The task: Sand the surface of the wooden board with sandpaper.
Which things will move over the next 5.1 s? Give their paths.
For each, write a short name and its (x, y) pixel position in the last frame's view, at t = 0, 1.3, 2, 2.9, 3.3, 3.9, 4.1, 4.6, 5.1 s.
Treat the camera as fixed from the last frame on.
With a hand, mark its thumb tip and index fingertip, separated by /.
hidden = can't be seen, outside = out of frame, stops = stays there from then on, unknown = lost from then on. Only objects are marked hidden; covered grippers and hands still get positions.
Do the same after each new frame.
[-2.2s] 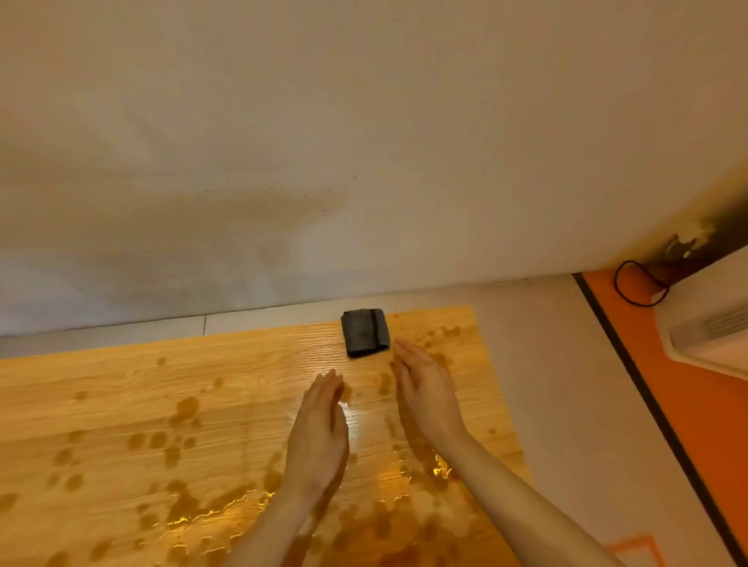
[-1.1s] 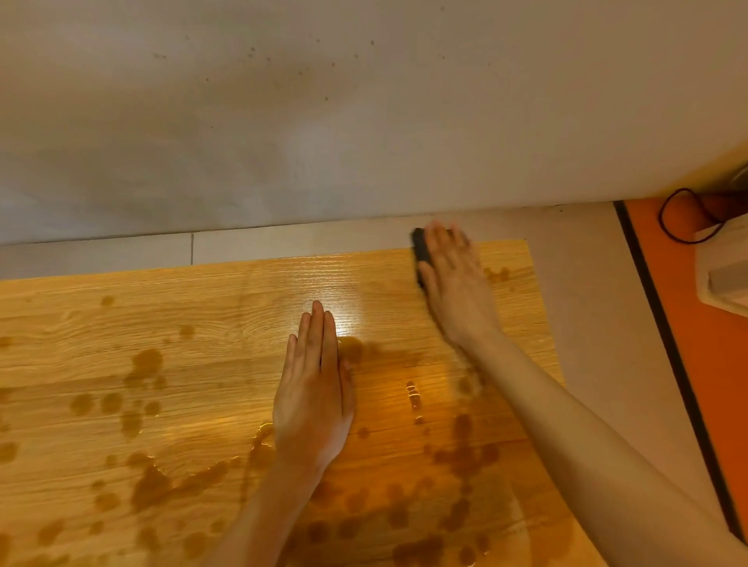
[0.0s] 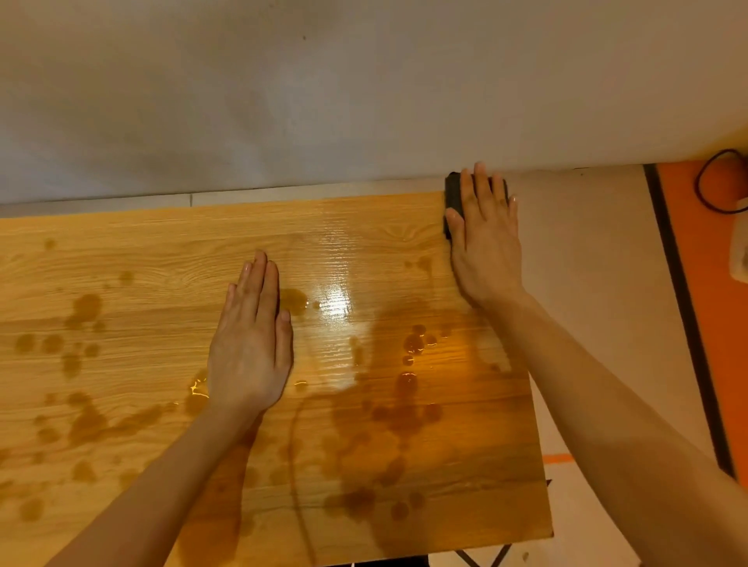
folded dark gray sandpaper pad: (476, 206) (400, 302) (362, 311) (504, 343) (476, 426) (402, 370) (390, 460) (358, 467) (361, 485)
left hand: (282, 309)/(267, 263) (283, 311)/(267, 265) (282, 311)/(265, 267) (290, 406)/(273, 357) (293, 404)/(274, 355) (289, 401)/(271, 352) (289, 407)/(272, 359) stops
right hand: (458, 209)/(474, 172) (384, 320)/(379, 277) (340, 327)/(349, 279) (486, 344)/(504, 300) (454, 440)/(458, 386) (379, 377)/(381, 331) (367, 477)/(364, 427) (333, 490)/(334, 440) (338, 486)/(360, 440)

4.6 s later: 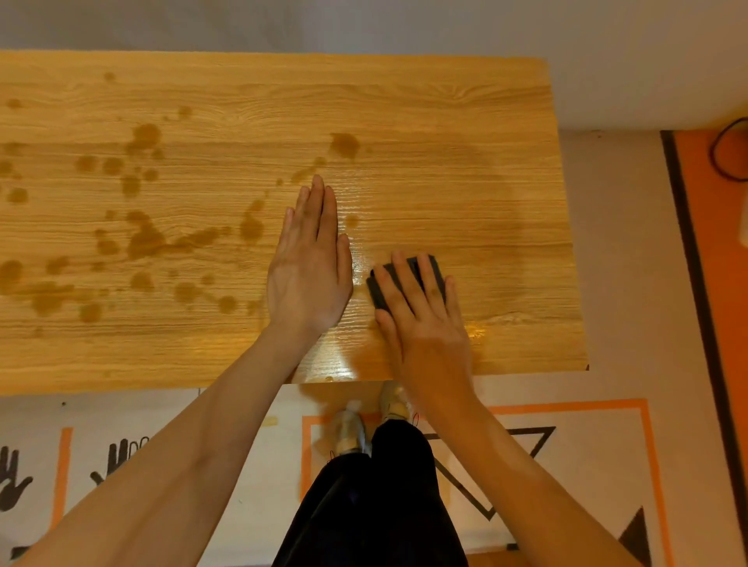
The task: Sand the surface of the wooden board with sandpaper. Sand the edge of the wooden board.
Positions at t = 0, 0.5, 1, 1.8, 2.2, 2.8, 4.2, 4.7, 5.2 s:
folded dark gray sandpaper pad: (407, 288) (413, 291) (412, 310) (539, 352) (470, 356) (487, 354) (609, 303) (594, 230) (571, 190)
left hand: (338, 229)/(320, 183) (340, 232)/(323, 188) (336, 289)/(325, 241) (338, 290)/(324, 243) (336, 290)/(323, 242) (335, 294)/(320, 244) (519, 223)/(509, 177) (518, 227)/(507, 183) (499, 193)/(488, 149)
right hand: (381, 310)/(382, 271) (388, 301)/(412, 256) (388, 323)/(413, 277) (526, 350)/(548, 316) (481, 382)/(464, 339) (489, 381)/(478, 337) (608, 302)/(603, 267) (585, 227)/(587, 199) (572, 184)/(559, 166)

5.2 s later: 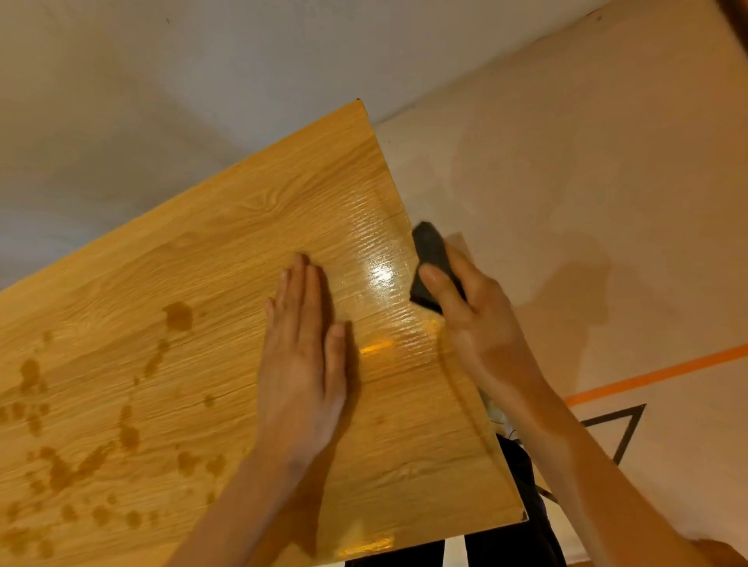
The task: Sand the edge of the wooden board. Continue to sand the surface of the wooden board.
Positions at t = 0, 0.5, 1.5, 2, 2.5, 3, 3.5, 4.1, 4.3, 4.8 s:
folded dark gray sandpaper pad: (434, 269) (380, 131) (147, 219) (183, 208) (163, 263) (148, 296) (132, 320) (95, 334) (67, 260) (178, 316)
left hand: (337, 318)/(310, 264) (253, 278)/(227, 236) (82, 337)/(56, 307) (75, 343)/(46, 312) (74, 341)/(44, 310) (71, 342)/(43, 311) (79, 344)/(49, 314) (37, 389)/(9, 356) stops
right hand: (424, 269)/(414, 236) (373, 121)/(360, 131) (106, 212)/(144, 207) (169, 204)/(164, 170) (163, 287)/(138, 245) (138, 322)/(127, 280) (126, 346)/(112, 306) (87, 355)/(77, 317) (44, 273)/(43, 235) (161, 324)/(168, 277)

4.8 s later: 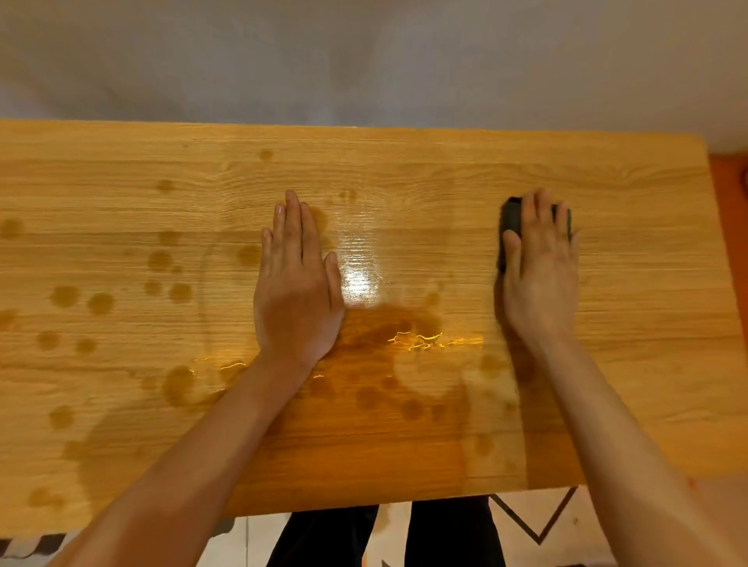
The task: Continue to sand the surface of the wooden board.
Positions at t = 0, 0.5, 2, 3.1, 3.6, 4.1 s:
folded dark gray sandpaper pad: (534, 234) (485, 269) (521, 420) (435, 393) (411, 411) (394, 428)
left hand: (324, 250)/(296, 203) (323, 249)/(296, 200) (344, 360)/(325, 309) (345, 359)/(328, 311) (344, 357)/(326, 306) (309, 412)/(296, 359)
right hand: (515, 234)/(533, 196) (468, 278)/(481, 234) (505, 446)/(498, 390) (418, 423)/(403, 377) (393, 443)/(383, 395) (367, 451)/(370, 396)

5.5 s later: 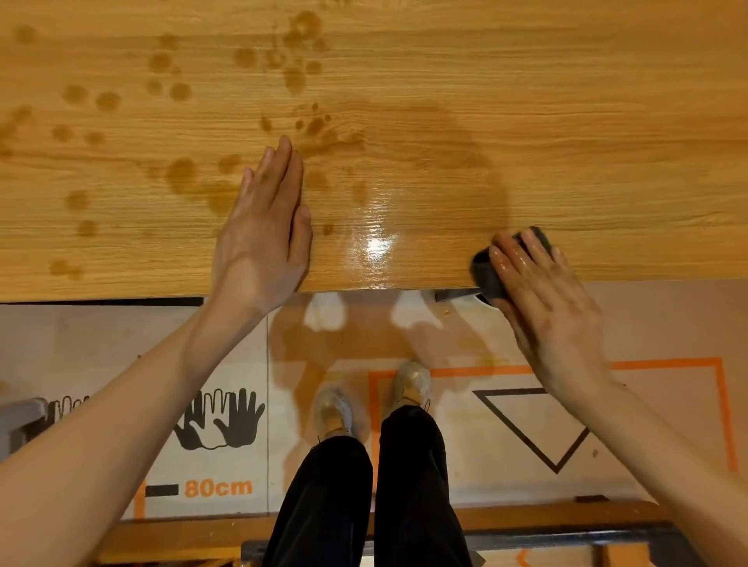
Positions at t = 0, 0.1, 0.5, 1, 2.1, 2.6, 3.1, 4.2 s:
folded dark gray sandpaper pad: (512, 264) (463, 265) (422, 274) (217, 255) (268, 249) (230, 229) (326, 163) (345, 100)
left hand: (299, 200)/(288, 149) (298, 199)/(287, 148) (184, 180)/(171, 137) (147, 183)/(137, 137) (151, 186)/(135, 137) (149, 183)/(134, 134) (152, 193)/(137, 145) (155, 193)/(146, 149)
right hand: (498, 290)/(502, 247) (443, 292)/(446, 249) (425, 296)/(407, 257) (204, 286)/(203, 239) (244, 275)/(241, 232) (204, 249)/(201, 210) (301, 176)/(314, 134) (323, 117)/(336, 75)

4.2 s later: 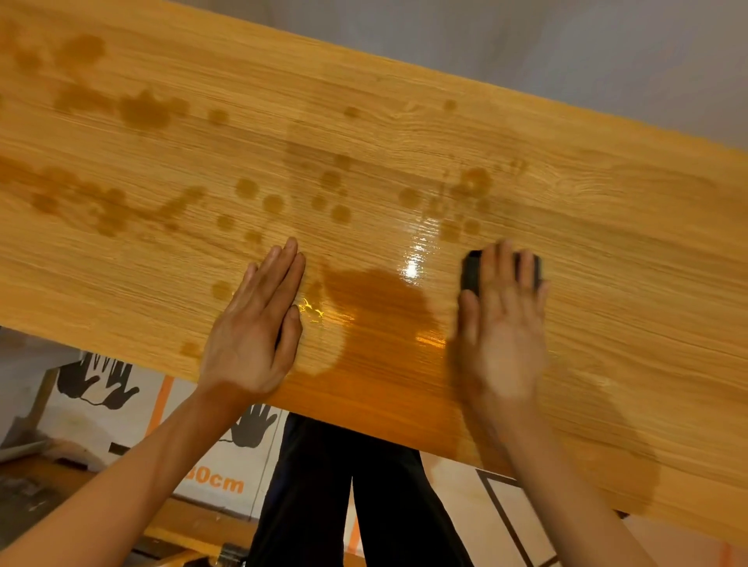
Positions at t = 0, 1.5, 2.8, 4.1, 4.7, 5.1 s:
folded dark gray sandpaper pad: (500, 281) (398, 265) (485, 176) (430, 107) (527, 92) (360, 50)
left hand: (294, 303)/(295, 255) (303, 197)/(306, 149) (302, 195)/(304, 143) (312, 111)/(311, 62) (309, 112)/(308, 63) (312, 118)/(313, 65)
right hand: (474, 290)/(496, 248) (367, 277)/(383, 234) (467, 180)/(491, 144) (402, 116)/(412, 83) (523, 61)/(525, 90) (343, 32)/(353, 45)

